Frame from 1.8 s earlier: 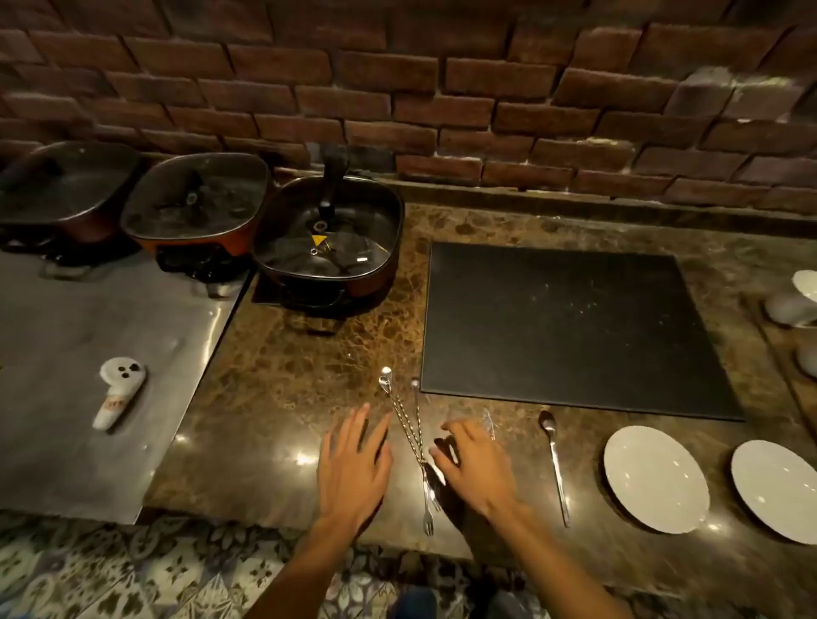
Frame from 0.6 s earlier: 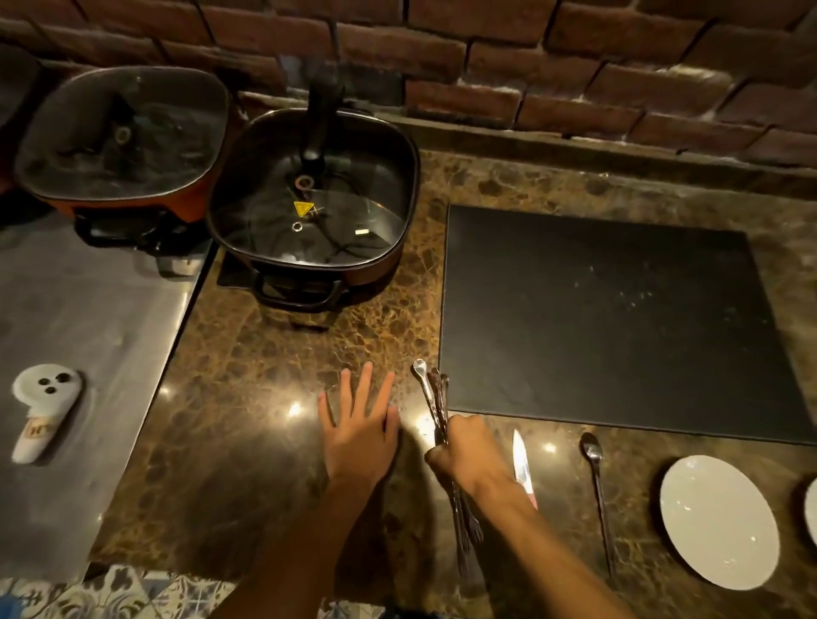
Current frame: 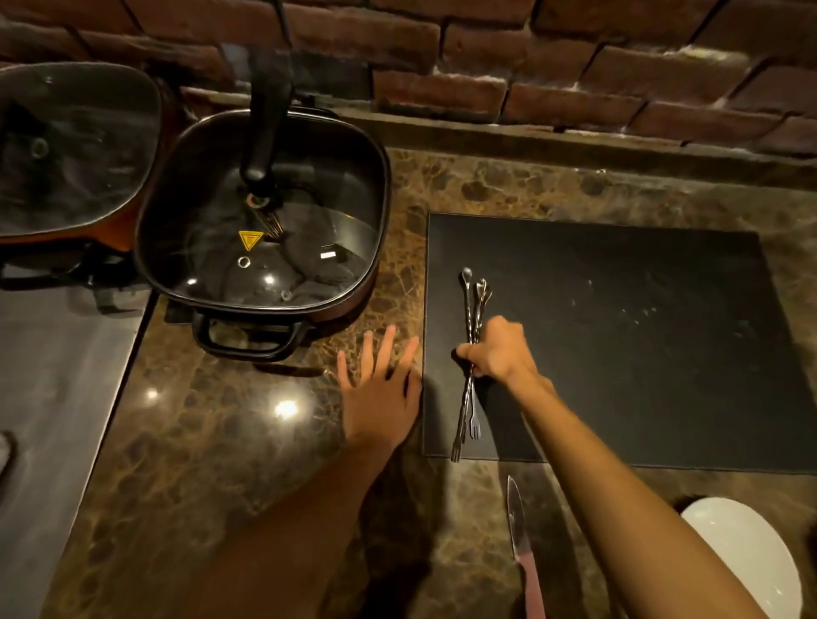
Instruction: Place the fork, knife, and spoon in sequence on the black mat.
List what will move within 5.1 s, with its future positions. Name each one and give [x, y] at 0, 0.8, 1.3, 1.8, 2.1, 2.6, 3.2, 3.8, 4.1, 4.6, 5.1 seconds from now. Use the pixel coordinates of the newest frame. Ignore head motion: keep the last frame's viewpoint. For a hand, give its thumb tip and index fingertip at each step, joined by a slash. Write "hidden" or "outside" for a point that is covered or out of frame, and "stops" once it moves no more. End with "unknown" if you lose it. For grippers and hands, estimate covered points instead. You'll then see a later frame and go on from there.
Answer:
long twisted metal fork: [470, 375] [479, 355] stops
pink-handled knife: [525, 556] [525, 556] [529, 563] [540, 417] [551, 377] [550, 349] stops
long metal spoon: [605, 555] [605, 555] [605, 555] [605, 555] [605, 555] [605, 555] [605, 555] [604, 558] [604, 557] [627, 480] [635, 372]
right hand: [457, 350]/[476, 354] [508, 535]/[532, 519] [522, 578]/[532, 558] [534, 432]/[550, 424] [545, 387]/[559, 382] [540, 355]/[559, 346] [581, 503]/[606, 484] [588, 557]/[597, 567] [591, 557]/[602, 573] [616, 487]/[624, 504] [623, 379]/[633, 387]

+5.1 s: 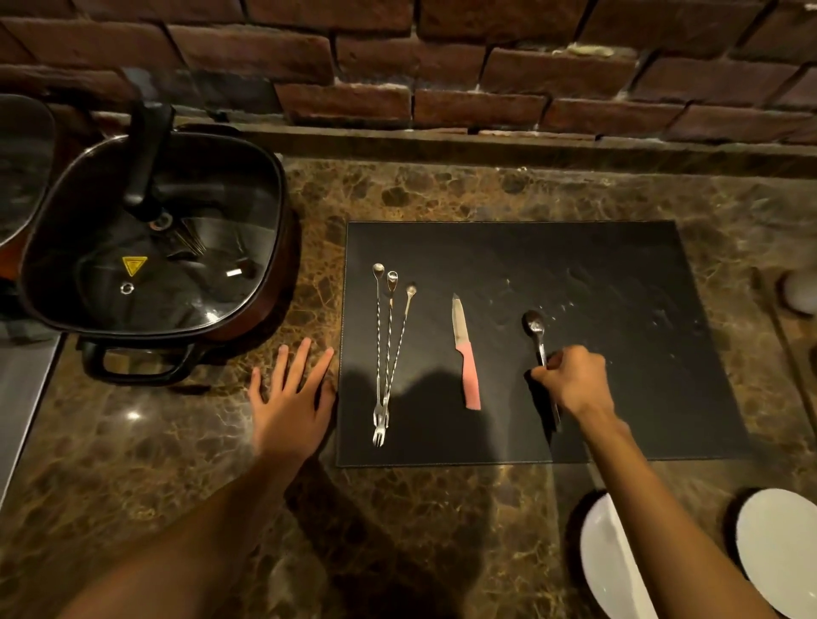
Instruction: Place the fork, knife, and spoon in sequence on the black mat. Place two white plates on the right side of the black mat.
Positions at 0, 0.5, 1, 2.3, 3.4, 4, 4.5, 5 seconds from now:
long metal spoon: [545, 369] [534, 348] stops
small white plate: [638, 565] [638, 565] [638, 565] [638, 565] [626, 553] [619, 336] [622, 294] [622, 293]
left hand: [322, 386]/[322, 351] [322, 386]/[322, 350] [322, 384]/[323, 350] [328, 484]/[308, 440] [559, 544]/[536, 499] [549, 542]/[532, 495] stops
right hand: [534, 376]/[543, 384] [529, 352]/[534, 359] [532, 346]/[535, 352] [554, 493]/[555, 499] [651, 508]/[638, 500] [672, 336]/[665, 348] [666, 314]/[651, 323] [751, 521]/[729, 503]

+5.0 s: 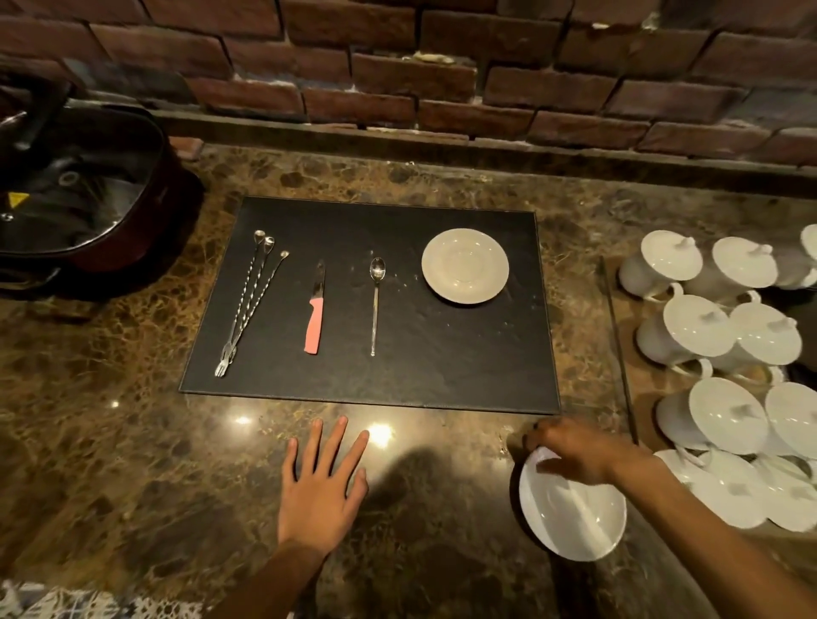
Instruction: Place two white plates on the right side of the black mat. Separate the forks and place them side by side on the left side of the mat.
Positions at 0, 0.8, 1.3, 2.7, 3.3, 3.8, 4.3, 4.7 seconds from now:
long twisted metal fork: [254, 310] [254, 310] [254, 310] [250, 311] [275, 310] [265, 299] [272, 300] [274, 298]
small white plate: [572, 503] [471, 370] [469, 353] [438, 342] stops
left hand: [357, 470]/[358, 435] [356, 473]/[357, 436] [359, 479]/[361, 437] [176, 324]/[185, 298] stops
right hand: [533, 462]/[526, 451] [512, 349]/[504, 352] [509, 339]/[505, 354] [251, 308]/[257, 309] [270, 293]/[282, 301] [258, 287]/[267, 301] [273, 287]/[282, 290] [277, 288]/[286, 288]

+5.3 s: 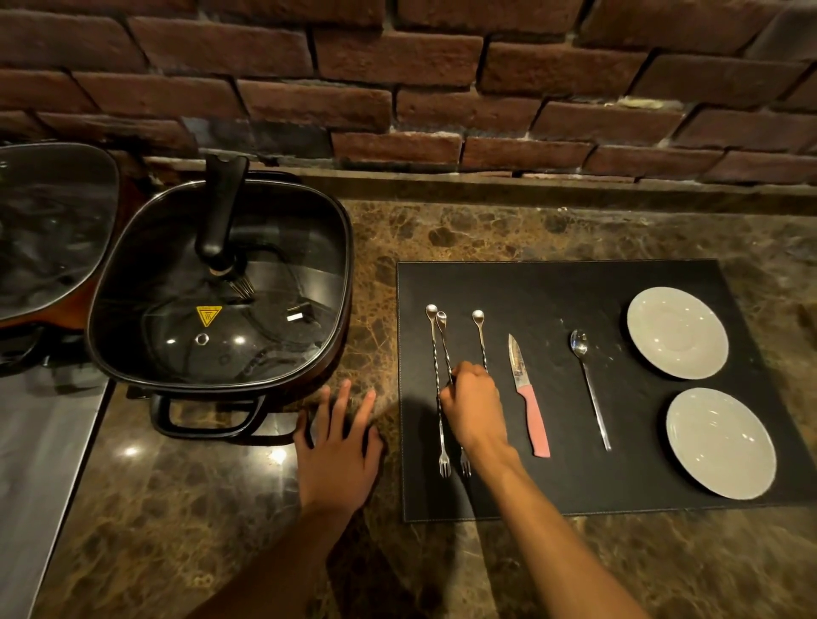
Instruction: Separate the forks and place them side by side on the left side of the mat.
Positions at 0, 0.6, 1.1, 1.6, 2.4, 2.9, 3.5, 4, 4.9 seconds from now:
long twisted metal fork: [438, 387] [438, 387] [418, 391] stops
right hand: [453, 388]/[456, 380] [438, 388]/[435, 385] [425, 401]/[411, 399] [422, 402]/[410, 391] [465, 407]/[462, 395] [477, 400]/[483, 391] [496, 402]/[498, 396] [532, 400]/[544, 395] [530, 406]/[542, 409]

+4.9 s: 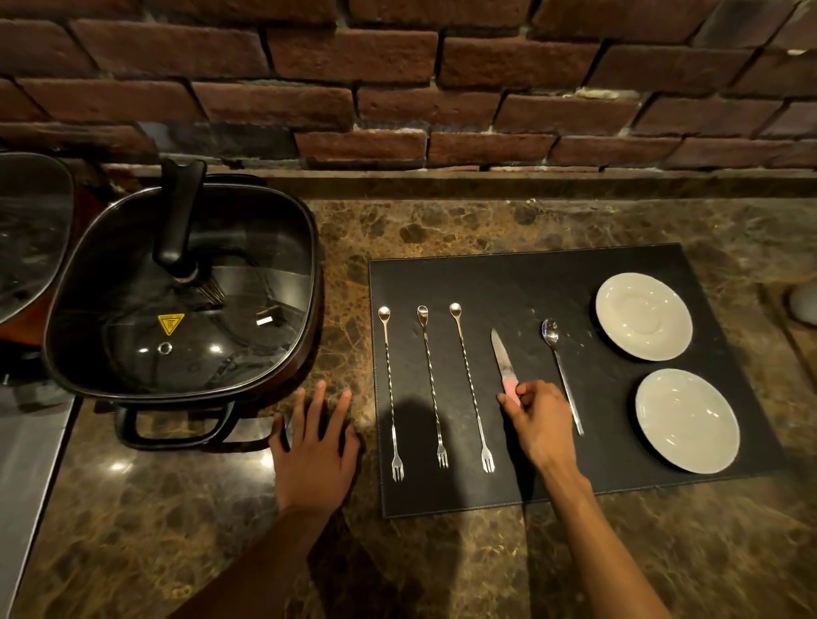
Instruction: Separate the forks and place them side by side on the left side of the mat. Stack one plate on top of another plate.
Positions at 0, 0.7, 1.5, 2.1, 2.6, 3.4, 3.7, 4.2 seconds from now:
long metal spoon: [563, 375] [563, 377] [578, 377] [580, 377] [576, 368] stops
small white plate: [687, 421] [687, 421] [687, 421] [687, 421] [687, 421] [686, 420] [675, 352] [647, 314]
left hand: [345, 431]/[340, 394] [345, 432]/[339, 395] [343, 431]/[338, 394] [353, 423]/[342, 390] [552, 429]/[559, 423] [639, 421]/[626, 400] [624, 349]/[619, 326] [603, 311]/[598, 289]
right hand: [504, 396]/[516, 399] [555, 384]/[565, 387] [583, 386]/[584, 388] [580, 415]/[587, 400] [727, 423]/[726, 410] [722, 411]/[723, 414] [709, 346]/[709, 342] [686, 307]/[681, 307]

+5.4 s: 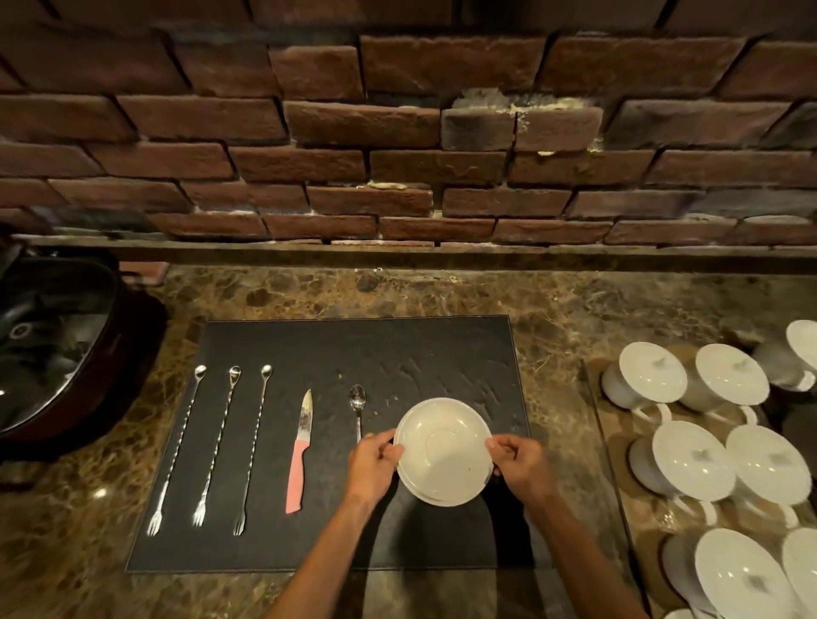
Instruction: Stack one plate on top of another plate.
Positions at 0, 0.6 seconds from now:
left hand: [398, 446]/[400, 430] [388, 448]/[402, 454]

